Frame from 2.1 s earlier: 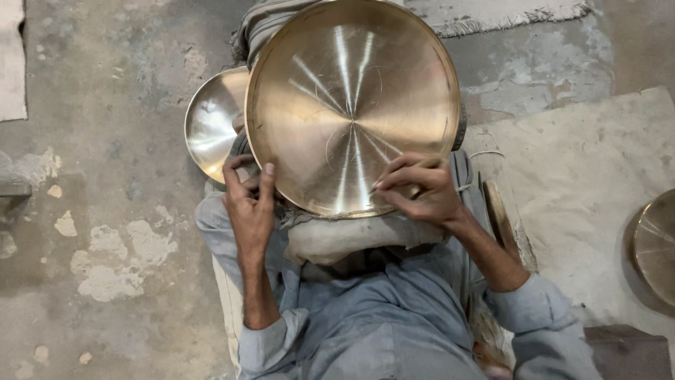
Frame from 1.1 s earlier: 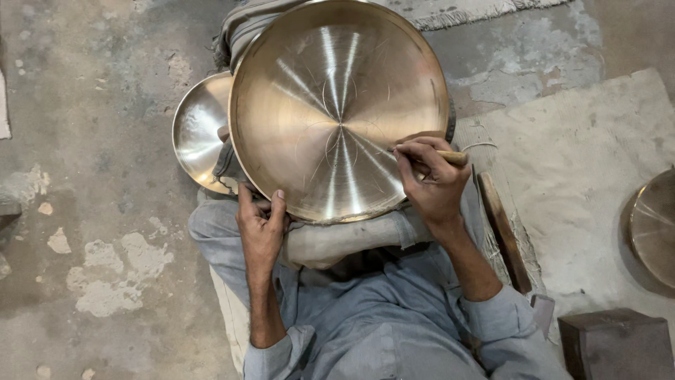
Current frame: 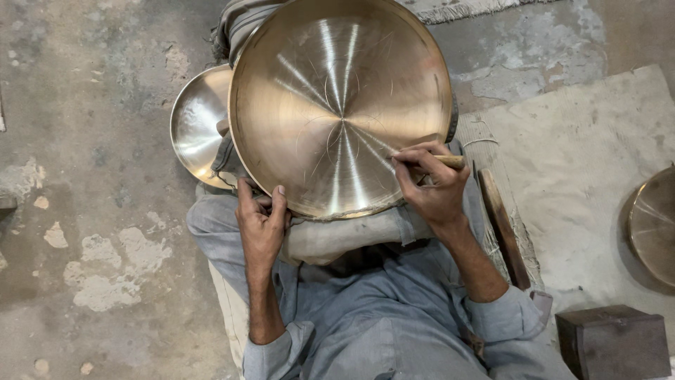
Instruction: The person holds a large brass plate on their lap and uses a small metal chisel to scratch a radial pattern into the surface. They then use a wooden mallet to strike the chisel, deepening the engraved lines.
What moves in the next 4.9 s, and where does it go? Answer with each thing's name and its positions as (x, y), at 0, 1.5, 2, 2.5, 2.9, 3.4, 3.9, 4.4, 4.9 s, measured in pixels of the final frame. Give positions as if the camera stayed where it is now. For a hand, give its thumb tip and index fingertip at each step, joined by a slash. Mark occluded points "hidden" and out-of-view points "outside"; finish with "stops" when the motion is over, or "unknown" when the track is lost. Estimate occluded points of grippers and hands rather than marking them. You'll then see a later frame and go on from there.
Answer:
small metal chisel: (430, 159) (414, 170) (460, 148) (327, 232) (227, 189) (275, 138) (335, 119) (374, 123) (381, 127)
wooden stick mallet: (503, 227) (503, 227) (503, 227) (503, 227) (503, 227) (502, 233) (501, 237) (500, 239) (548, 180)
left hand: (282, 186)/(266, 183) (282, 188)/(267, 185) (250, 151)/(230, 149) (322, 250)/(321, 220) (248, 197)/(223, 178) (301, 156)/(273, 127) (349, 145)/(330, 104) (369, 146)/(374, 109) (372, 151)/(382, 112)
right hand: (396, 160)/(396, 154) (391, 191)/(388, 186) (433, 180)/(424, 168) (355, 260)/(336, 255) (446, 217)/(440, 214) (434, 149)/(431, 147) (458, 168)/(455, 156) (476, 221)/(501, 217) (496, 199)/(510, 164)

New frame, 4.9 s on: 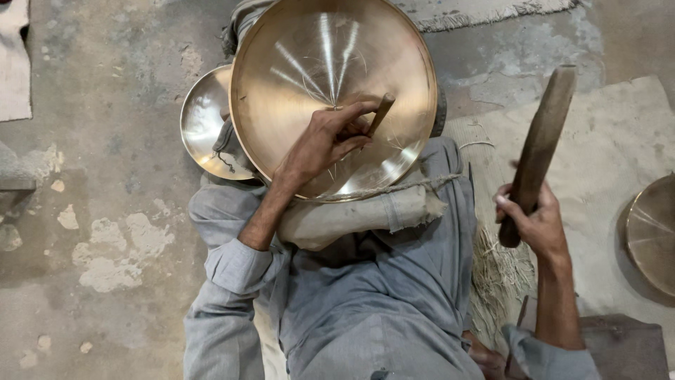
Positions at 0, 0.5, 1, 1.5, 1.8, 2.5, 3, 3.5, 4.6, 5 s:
small metal chisel: (379, 118) (380, 121) (385, 122) (386, 122) (385, 127) (388, 129) (389, 128) (389, 130) (389, 139) (386, 144)
wooden stick mallet: (538, 156) (462, 109) (463, 91) (457, 119) (453, 115) (449, 121) (459, 110) (471, 122) (448, 151) (478, 140)
left hand: (370, 142)/(380, 103) (370, 145)/(382, 105) (372, 146)/(389, 109) (370, 147)/(391, 111) (370, 150)/(392, 113) (367, 152)/(392, 118) (367, 147)/(393, 118) (362, 155)/(387, 125) (358, 161)/(384, 129) (360, 163)/(382, 134)
right hand: (496, 197)/(511, 162) (480, 154)/(492, 101) (473, 150)/(492, 89) (472, 169)/(475, 107) (478, 168)/(485, 108) (478, 157)/(484, 110) (477, 156)/(492, 105) (471, 160)/(496, 114) (467, 189)/(469, 143) (476, 178)/(494, 136)

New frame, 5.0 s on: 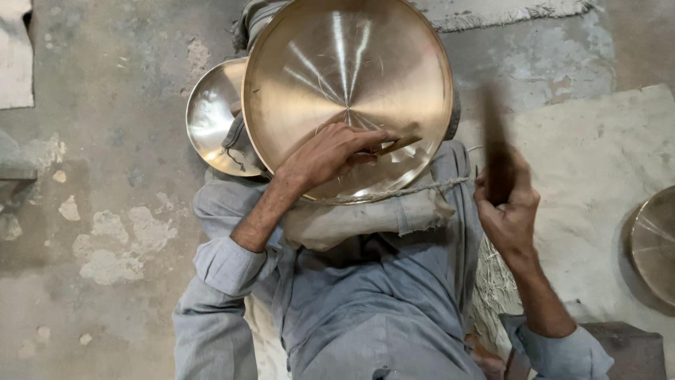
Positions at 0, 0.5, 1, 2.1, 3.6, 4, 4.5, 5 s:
small metal chisel: (395, 146) (394, 148) (393, 152) (391, 155) (374, 142) (374, 143) stops
wooden stick mallet: (496, 148) (482, 156) (472, 164) (449, 171) (495, 108) (460, 146) (459, 150) (456, 127)
left hand: (369, 164)/(392, 135) (364, 165)/(395, 137) (360, 168)/(389, 141) (363, 171)/(391, 146) (360, 168)/(372, 130) (360, 169)/(373, 132) (358, 172)/(369, 133) (355, 167)/(367, 129)
right hand: (484, 183)/(505, 142) (481, 191)/(499, 152) (476, 197)/(492, 161) (469, 211)/(471, 175) (471, 163)/(493, 114) (473, 163)/(471, 125) (475, 170)/(465, 131) (467, 171)/(474, 120)

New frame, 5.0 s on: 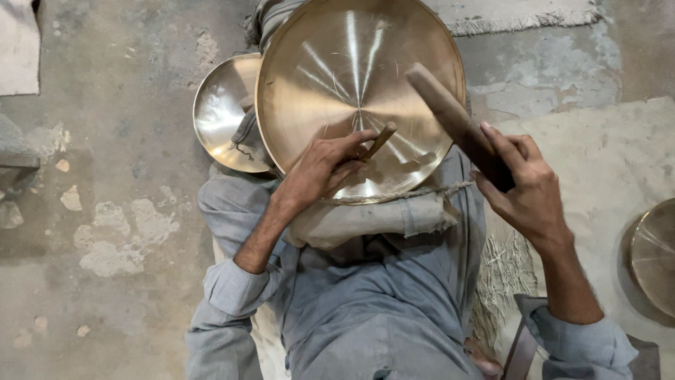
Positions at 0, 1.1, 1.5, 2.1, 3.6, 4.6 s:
small metal chisel: (379, 142) (378, 148) (379, 148) (377, 148) (370, 150) (302, 113)
wooden stick mallet: (466, 132) (483, 119) (462, 143) (489, 117) (465, 149) (534, 124)
left hand: (364, 167)/(377, 130) (364, 175)/(378, 135) (365, 177)/(378, 139) (364, 177)/(375, 137) (359, 177)/(365, 139) (322, 134)/(295, 100)
right hand: (475, 176)/(485, 125) (472, 170)/(479, 124) (476, 166)/(480, 126) (476, 165)/(488, 117) (474, 172)/(465, 128) (432, 186)/(440, 160)

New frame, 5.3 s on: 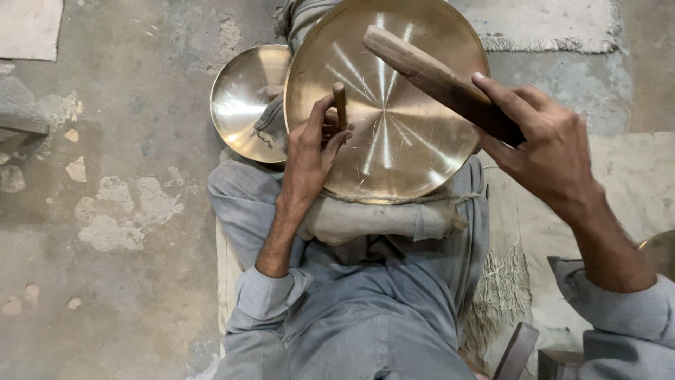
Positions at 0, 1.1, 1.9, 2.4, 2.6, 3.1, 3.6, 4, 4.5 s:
small metal chisel: (341, 109) (338, 112) (336, 115) (336, 117) (335, 118) (332, 118) (331, 120) stops
wooden stick mallet: (459, 93) (450, 72) (462, 78) (465, 85) (439, 62) (457, 76) (402, 45) (456, 77) (445, 70)
left hand: (349, 134)/(337, 96) (347, 135)/(332, 99) (344, 138)/(328, 105) (344, 139)/(328, 107) (346, 138)/(329, 107) (343, 138)/(325, 108) (345, 138)/(321, 109) stops
right hand: (474, 132)/(480, 79) (454, 86)/(441, 48) (451, 83)/(425, 53) (461, 88)/(426, 63) (461, 86)/(433, 32) (449, 81)/(423, 51) (446, 85)/(420, 28) (449, 76)/(411, 54) (448, 76)/(412, 49)

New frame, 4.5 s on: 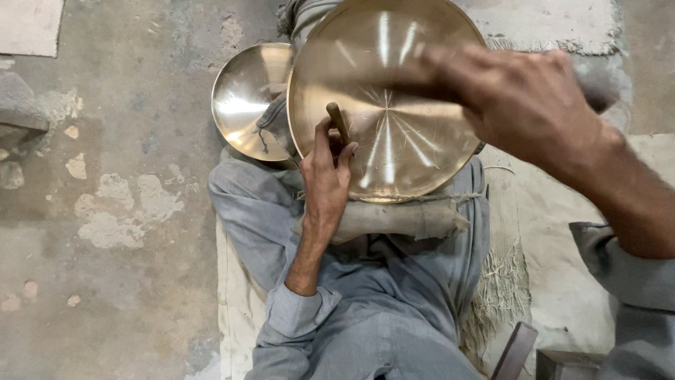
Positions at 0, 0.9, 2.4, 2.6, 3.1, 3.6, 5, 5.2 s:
small metal chisel: (340, 126) (338, 128) (339, 130) (344, 129) (367, 131) (362, 126) (357, 129) (358, 130)
wooden stick mallet: (462, 78) (476, 84) (432, 84) (473, 94) (470, 105) (470, 101) (461, 83) (470, 92)
left hand: (353, 143)/(334, 116) (353, 145)/(331, 122) (354, 147)/(332, 124) (354, 148)/(335, 116) (362, 155)/(361, 114) (360, 151)/(357, 111) (356, 155)/(352, 114) (359, 156)/(352, 112)
right hand: (465, 85)/(430, 57) (466, 84)/(428, 62) (463, 103)/(424, 56) (472, 100)/(436, 72) (482, 115)/(467, 70) (472, 107)/(463, 65) (476, 100)/(465, 55) (482, 110)/(465, 69)

